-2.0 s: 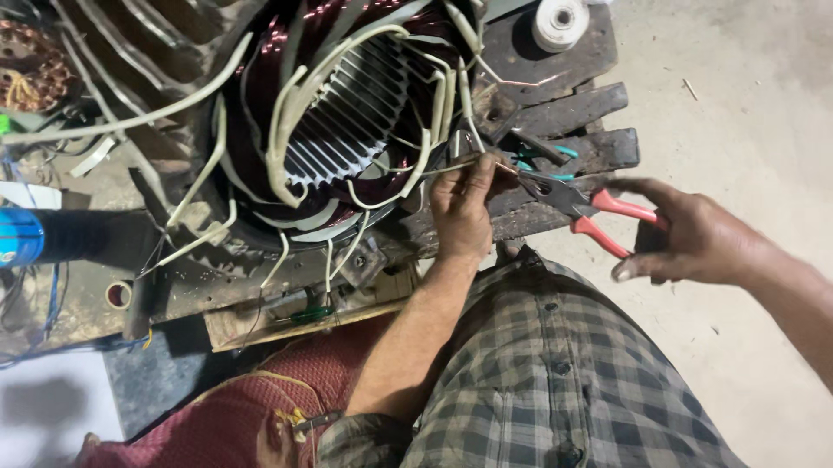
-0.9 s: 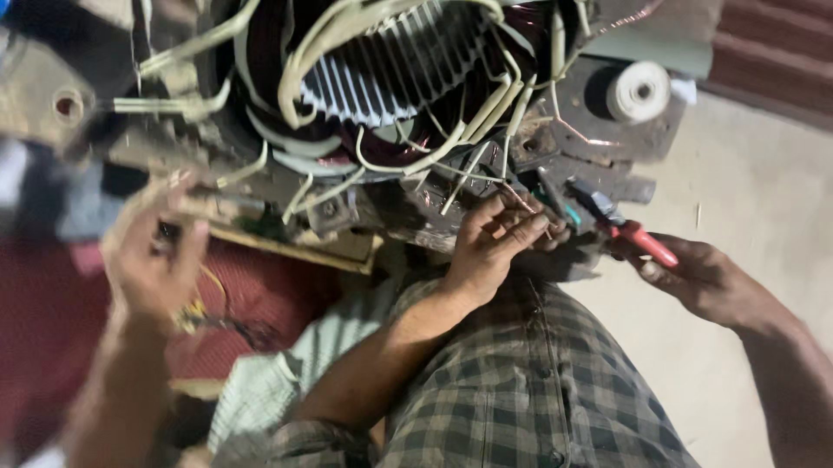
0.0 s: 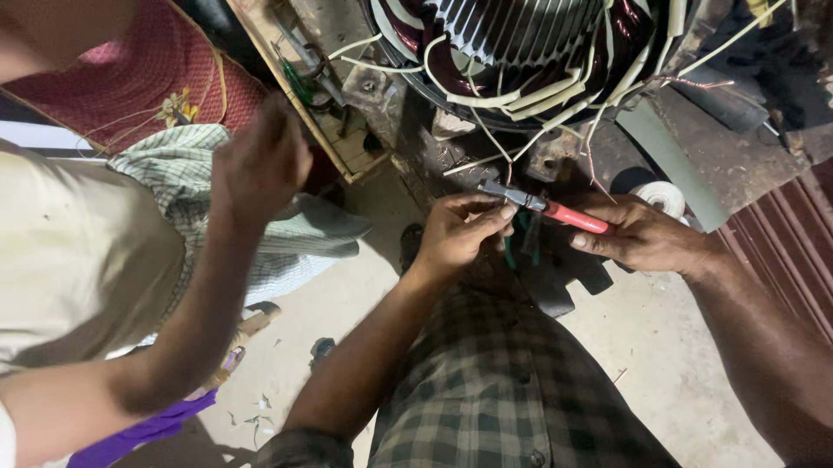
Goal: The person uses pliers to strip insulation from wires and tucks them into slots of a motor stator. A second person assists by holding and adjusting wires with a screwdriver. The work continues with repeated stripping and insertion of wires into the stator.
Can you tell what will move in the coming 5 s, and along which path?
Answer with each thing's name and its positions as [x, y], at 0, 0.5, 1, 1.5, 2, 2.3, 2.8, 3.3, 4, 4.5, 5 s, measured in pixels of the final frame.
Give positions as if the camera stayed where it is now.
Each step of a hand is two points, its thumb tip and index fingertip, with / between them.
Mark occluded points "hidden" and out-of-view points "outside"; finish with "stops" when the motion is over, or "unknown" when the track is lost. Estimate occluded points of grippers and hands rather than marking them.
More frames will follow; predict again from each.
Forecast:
red-handled pliers: [549, 209] [549, 209] [546, 217] [623, 246] [559, 222] [548, 203] [542, 205] [540, 214] [636, 258] [653, 174] [634, 145]
left hand: [507, 210]/[514, 211] [512, 212]/[516, 211] [508, 210]/[509, 201] [516, 212]/[514, 188] [505, 200]/[512, 200] [500, 197]/[511, 192] [500, 195]/[509, 192] [502, 198]/[501, 192] [569, 221]/[571, 179] [609, 177]/[613, 174] [609, 173]/[611, 165]
right hand: [574, 244]/[556, 218] [575, 243]/[564, 230] [565, 242]/[566, 232] [619, 280]/[615, 255] [573, 257]/[560, 241] [564, 236]/[546, 210] [553, 238]/[545, 219] [565, 246]/[567, 221] [625, 298]/[622, 268] [686, 213]/[658, 192] [672, 176]/[642, 157]

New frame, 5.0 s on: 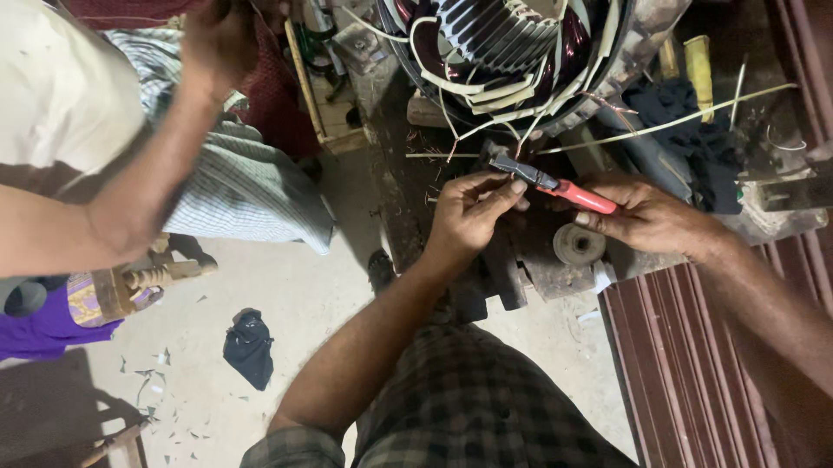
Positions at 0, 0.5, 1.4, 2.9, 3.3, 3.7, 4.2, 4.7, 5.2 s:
red-handled pliers: [560, 189] [551, 192] [630, 242] [590, 157] [587, 161] [594, 167] [637, 250] [609, 290] [674, 212]
left hand: [517, 190]/[524, 187] [519, 190]/[525, 199] [554, 204]/[553, 198] [576, 157]/[583, 167] [569, 160]/[578, 172] [581, 159]/[592, 170] [499, 230]/[493, 224] [472, 181]/[463, 175] [578, 111]/[602, 124]
right hand: [581, 225]/[565, 203] [572, 225]/[572, 219] [619, 275]/[609, 263] [616, 193]/[586, 183] [610, 199]/[598, 204] [596, 203]/[591, 180] [635, 288]/[628, 280] [591, 321]/[590, 303] [665, 264]/[701, 223]

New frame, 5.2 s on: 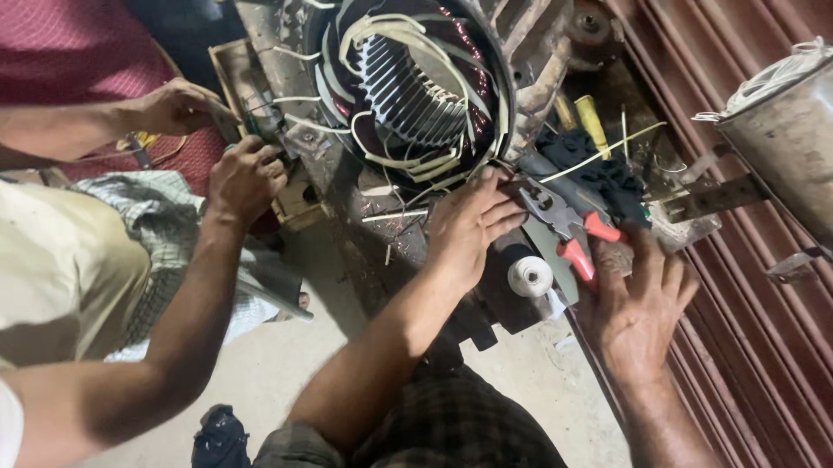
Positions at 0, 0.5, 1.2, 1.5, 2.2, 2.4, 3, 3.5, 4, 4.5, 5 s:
red-handled pliers: [579, 235] [561, 221] [568, 208] [563, 205] [490, 284] [477, 278] [510, 313] [486, 304] [476, 266] [476, 272] [466, 263]
left hand: [483, 175]/[505, 178] [476, 171]/[487, 170] [476, 164]/[489, 162] [480, 160]/[494, 161] [443, 198]/[462, 205] [451, 193]/[464, 194] [387, 222]/[405, 216] [396, 266]/[402, 275] [469, 192]/[459, 149] [510, 180]/[479, 156] [420, 191]/[424, 179]
right hand: [585, 278]/[601, 241] [578, 245]/[587, 220] [587, 227]/[610, 221] [578, 243]/[594, 209] [473, 311]/[479, 291] [465, 306]/[472, 289] [499, 338]/[495, 339] [475, 333]/[485, 328] [478, 281]/[485, 262] [496, 249]/[490, 243] [481, 271]/[484, 267]

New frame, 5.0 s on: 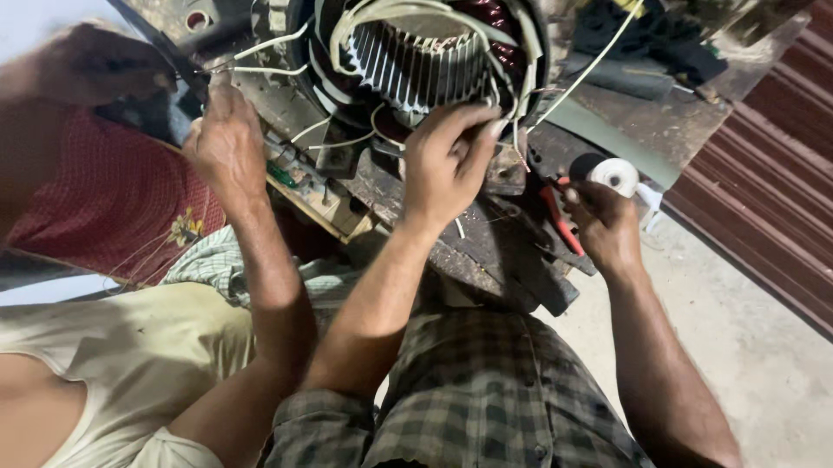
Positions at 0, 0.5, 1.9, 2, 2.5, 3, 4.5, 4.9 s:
red-handled pliers: [552, 192] [568, 177] [568, 177] [568, 177] [568, 177] [568, 177] [564, 168] [573, 187]
long cream insulation sleeve: [599, 58] [599, 58] outside outside outside outside outside [732, 17]
left hand: [487, 134]/[486, 119] [437, 188]/[435, 183] [561, 55]/[548, 63] [561, 58]/[548, 64] [553, 69]/[543, 62] [550, 101]/[546, 67] [565, 127]/[541, 49] [682, 89]/[653, 27]
right hand: [568, 196]/[568, 190] [544, 234]/[547, 224] [652, 47]/[639, 38] [647, 40]/[635, 30] [626, 28]/[618, 21] [575, 44]/[576, 43] [554, 213]/[569, 186] [555, 209]/[569, 193]

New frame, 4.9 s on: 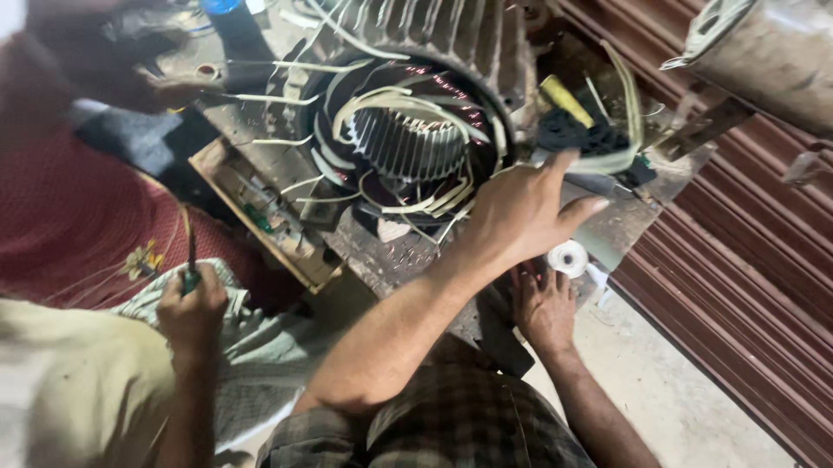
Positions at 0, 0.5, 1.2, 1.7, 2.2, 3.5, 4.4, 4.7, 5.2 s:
red-handled pliers: [531, 266] [530, 284] [523, 241] [507, 226] [506, 224] [504, 215] [566, 255] [563, 261] [532, 238]
long cream insulation sleeve: [625, 159] [542, 290] [600, 223] [546, 219] [548, 217] [543, 216] [504, 275] [521, 317] [524, 316]
left hand: [604, 196]/[575, 150] [466, 202]/[468, 188] [468, 176]/[472, 161] [472, 183]/[476, 164] [472, 184]/[479, 164] [501, 198]/[481, 176] [455, 219]/[470, 220] [491, 282]/[495, 274] [498, 257]/[504, 254]
right hand: [517, 287]/[527, 271] [524, 317]/[521, 291] [528, 277]/[509, 260] [510, 263]/[498, 240] [515, 251]/[491, 235] [493, 244]/[486, 239] [554, 279]/[542, 261] [558, 288]/[561, 277] [535, 263]/[538, 257]

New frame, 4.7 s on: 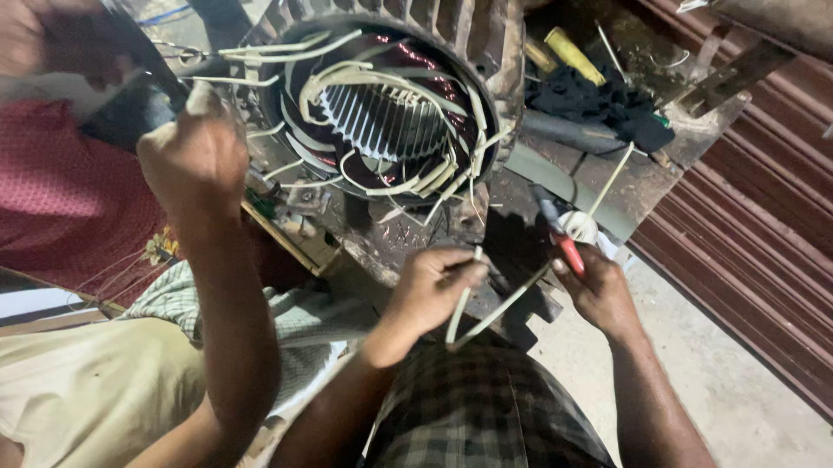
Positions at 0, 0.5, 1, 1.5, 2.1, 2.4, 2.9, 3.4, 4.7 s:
red-handled pliers: [561, 239] [522, 218] [509, 220] [509, 220] [509, 220] [509, 220] [511, 227] [514, 255] [489, 257]
long cream insulation sleeve: [510, 302] [515, 299] [513, 294] [506, 318] [508, 323] [506, 322] [504, 294] [510, 270] [530, 233]
left hand: [478, 266]/[484, 257] [487, 239]/[494, 235] [485, 235]/[495, 238] [483, 239]/[496, 239] [482, 237]/[495, 239] [480, 232]/[492, 232] [475, 222]/[482, 213] [460, 239]/[461, 227] [484, 250]/[459, 242]
right hand: [557, 268]/[562, 256] [528, 244]/[532, 236] [515, 260]/[518, 261] [520, 266]/[518, 251] [512, 264]/[513, 236] [509, 265]/[519, 232] [508, 238]/[519, 251] [517, 280]/[510, 263] [492, 274]/[500, 270]

